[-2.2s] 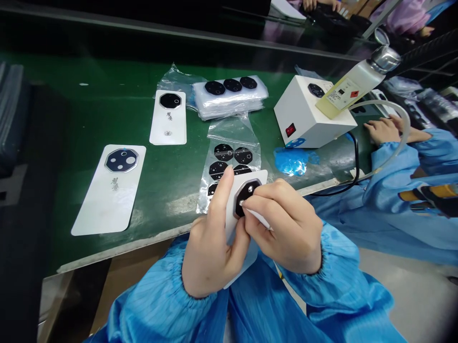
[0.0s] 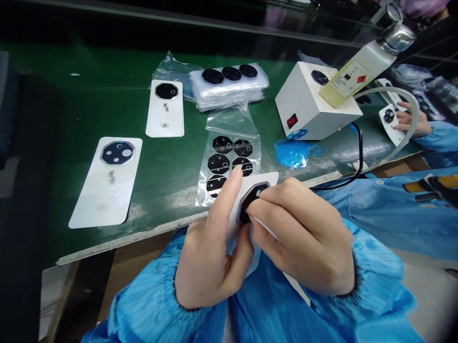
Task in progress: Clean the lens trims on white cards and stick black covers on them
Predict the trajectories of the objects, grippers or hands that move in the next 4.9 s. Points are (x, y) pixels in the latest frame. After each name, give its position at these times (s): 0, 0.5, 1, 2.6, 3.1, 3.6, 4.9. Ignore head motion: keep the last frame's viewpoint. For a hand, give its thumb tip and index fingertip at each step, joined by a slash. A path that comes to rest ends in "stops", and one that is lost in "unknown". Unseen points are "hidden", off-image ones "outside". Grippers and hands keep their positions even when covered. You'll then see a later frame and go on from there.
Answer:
white card with lens trim: (245, 232) (248, 240) (248, 241) (255, 246) (249, 235) (257, 253) (248, 235)
white cleaning wipe: (266, 229) (272, 233) hidden (292, 258) (275, 243) (298, 249) (276, 242)
left hand: (243, 228)/(239, 164) (243, 231)/(231, 166) (242, 233)/(236, 167) (250, 244)/(225, 177) (248, 244)/(236, 185) (254, 247)/(232, 173) (244, 238)/(211, 175)
right hand: (257, 214)/(252, 227) (263, 222)/(256, 230) (257, 221)/(251, 230) (267, 242)/(261, 242) (261, 227)/(256, 239) (281, 229)/(277, 243) (262, 222)/(255, 229)

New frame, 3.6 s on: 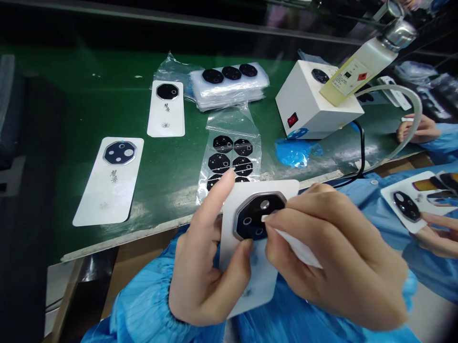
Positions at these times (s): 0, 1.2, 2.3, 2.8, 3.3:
white card with lens trim: (254, 250) (246, 232) (253, 260) (247, 241) (242, 235)
white cleaning wipe: (295, 246) (274, 239) (308, 266) (281, 254) (268, 247)
left hand: (252, 244)/(230, 171) (242, 236)/(209, 173) (243, 245)/(220, 163) (240, 237)/(215, 166) (238, 242)/(219, 172)
right hand: (278, 226)/(275, 240) (260, 220)/(253, 226) (277, 242)/(274, 252) (259, 234)/(258, 237) (258, 227)/(254, 241)

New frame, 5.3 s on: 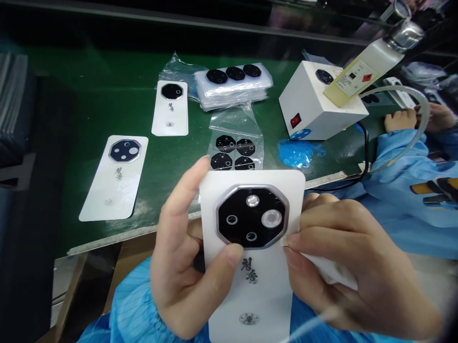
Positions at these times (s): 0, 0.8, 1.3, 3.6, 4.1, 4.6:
white card with lens trim: (250, 261) (247, 257) hidden (216, 271) (218, 270) (223, 270)
white cleaning wipe: hidden hidden (269, 190) (156, 178) stops
right hand: (292, 244)/(286, 255) (285, 246)/(286, 258) (255, 195)/(257, 192) unknown

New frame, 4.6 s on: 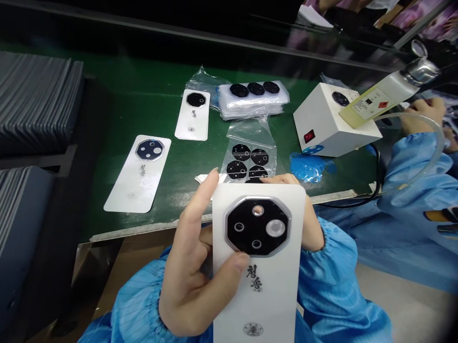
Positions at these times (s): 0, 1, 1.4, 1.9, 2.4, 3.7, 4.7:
white card with lens trim: (256, 268) (247, 253) (246, 251) (248, 245) (245, 245) (249, 247) (255, 252)
black lens cover: hidden (274, 213) (293, 197) (258, 212) (256, 212) (256, 218) (258, 221)
left hand: (244, 247)/(213, 170) (237, 222)/(224, 171) (232, 213)/(217, 169) (233, 210)/(234, 173) (235, 212)/(234, 174) (235, 222)/(238, 180) (239, 219)/(240, 181)

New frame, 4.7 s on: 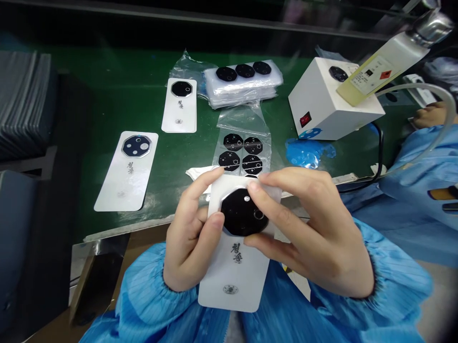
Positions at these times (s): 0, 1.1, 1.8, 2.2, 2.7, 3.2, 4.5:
white card with lens trim: (238, 245) (240, 246) (238, 239) (243, 241) (243, 231) (240, 236) (180, 113)
white card with lens trim: (127, 171) (127, 171) (127, 171) (127, 171) (127, 171) (127, 171) (112, 170)
black lens cover: (244, 212) (243, 209) (241, 208) (246, 210) (243, 198) (239, 191) (180, 94)
blue protective film: (136, 146) (136, 146) (136, 146) (136, 146) (136, 146) (136, 146) (121, 143)
left hand: (222, 211)/(221, 171) (234, 225)/(213, 162) (232, 223)/(212, 163) (237, 225)/(218, 169) (234, 210)/(212, 159) (237, 204)/(212, 153) (139, 168)/(116, 144)
right hand: (248, 234)/(251, 193) (256, 230)/(245, 196) (265, 212)/(264, 179) (262, 200)/(278, 208) (260, 198)/(250, 193) (253, 199)/(253, 205) (176, 87)/(185, 82)

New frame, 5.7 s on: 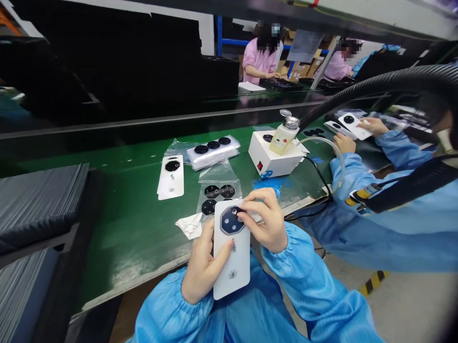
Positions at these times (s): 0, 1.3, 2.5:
white card with lens trim: (232, 249) (245, 252) (344, 236)
blue protective film: (232, 220) (245, 227) (273, 193)
left hand: (230, 237)/(228, 215) (243, 237)/(237, 219) (349, 211)/(347, 206)
right hand: (241, 212)/(238, 210) (250, 242)/(251, 246) (268, 188)/(269, 189)

